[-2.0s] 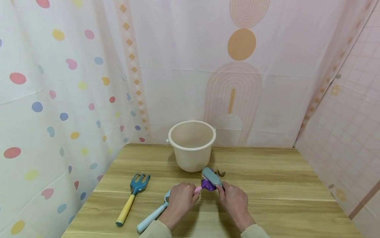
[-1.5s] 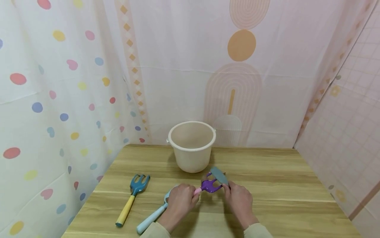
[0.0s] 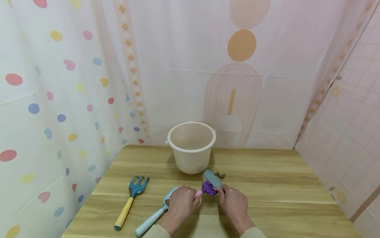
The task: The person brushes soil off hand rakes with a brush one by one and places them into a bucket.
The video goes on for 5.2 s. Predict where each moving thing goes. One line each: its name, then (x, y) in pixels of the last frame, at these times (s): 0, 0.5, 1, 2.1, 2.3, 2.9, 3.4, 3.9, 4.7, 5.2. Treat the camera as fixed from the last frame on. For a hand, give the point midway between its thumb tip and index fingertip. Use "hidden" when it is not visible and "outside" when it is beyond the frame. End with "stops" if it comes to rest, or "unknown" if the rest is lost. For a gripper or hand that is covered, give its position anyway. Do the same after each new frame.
gray-blue cleaning brush: (216, 182) (217, 181) (221, 181) (225, 179) (216, 180) (218, 182) (223, 180) (230, 181) (226, 181) (214, 182)
right hand: (210, 186) (212, 186) (216, 186) (219, 184) (213, 184) (212, 184) (217, 186) (225, 183) (220, 187) (211, 186)

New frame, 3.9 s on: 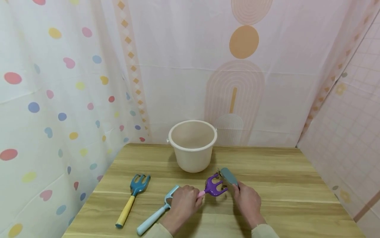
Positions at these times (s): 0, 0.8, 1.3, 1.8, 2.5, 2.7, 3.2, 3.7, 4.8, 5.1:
gray-blue cleaning brush: (232, 180) (227, 180) (216, 181) (222, 181) (222, 180) (225, 180) (223, 173) (215, 181) (216, 178) (217, 178)
right hand: (226, 182) (221, 186) (212, 185) (216, 185) (216, 186) (219, 187) (218, 180) (210, 184) stops

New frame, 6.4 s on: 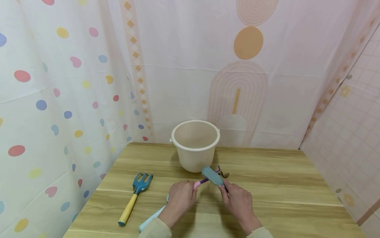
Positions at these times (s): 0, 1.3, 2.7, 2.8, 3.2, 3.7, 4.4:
purple hand rake with pink handle: (201, 182) (201, 179) (203, 179) (203, 179) (204, 180) (204, 182) (208, 186)

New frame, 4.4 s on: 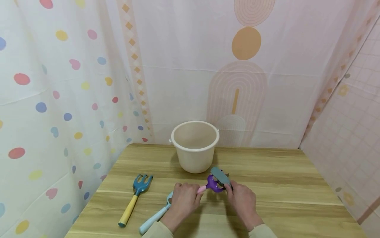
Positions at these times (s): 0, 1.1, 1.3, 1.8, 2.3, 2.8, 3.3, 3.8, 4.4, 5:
purple hand rake with pink handle: (208, 186) (202, 181) (202, 181) (201, 181) (202, 181) (200, 180) (206, 185) (207, 186) (203, 181) (203, 181)
gray-blue cleaning brush: (223, 178) (222, 181) (222, 181) (226, 181) (221, 181) (230, 181) (216, 180) (226, 176) (216, 182) (229, 178)
left hand: (191, 193) (185, 190) (185, 190) (185, 189) (185, 189) (184, 188) (189, 191) (190, 191) (186, 189) (186, 188)
right hand: (218, 184) (217, 188) (218, 189) (221, 186) (218, 188) (226, 189) (213, 184) (221, 184) (212, 186) (224, 185)

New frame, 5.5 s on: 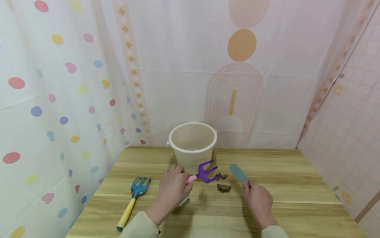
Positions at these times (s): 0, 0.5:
purple hand rake with pink handle: (199, 176) (191, 150)
left hand: (181, 182) (173, 155)

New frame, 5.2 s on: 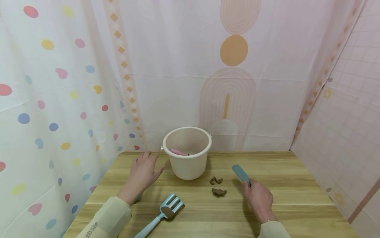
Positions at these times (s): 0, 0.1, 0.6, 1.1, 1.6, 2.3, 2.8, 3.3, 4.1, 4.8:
gray-blue cleaning brush: (243, 175) (243, 175) (243, 176) (243, 176) (242, 176) (242, 176) (241, 176) (238, 175) (225, 177) (209, 185)
light blue hand rake: (161, 216) (161, 216) (161, 216) (161, 216) (161, 215) (161, 211) (166, 204) (177, 196) (190, 191) (193, 191)
left hand: (153, 160) (153, 164) (152, 196) (150, 218) (148, 223) (147, 218) (152, 210) (163, 201) (176, 195) (179, 196)
right hand: (237, 185) (237, 184) (237, 186) (237, 186) (237, 186) (237, 186) (235, 185) (232, 183) (219, 183) (205, 189)

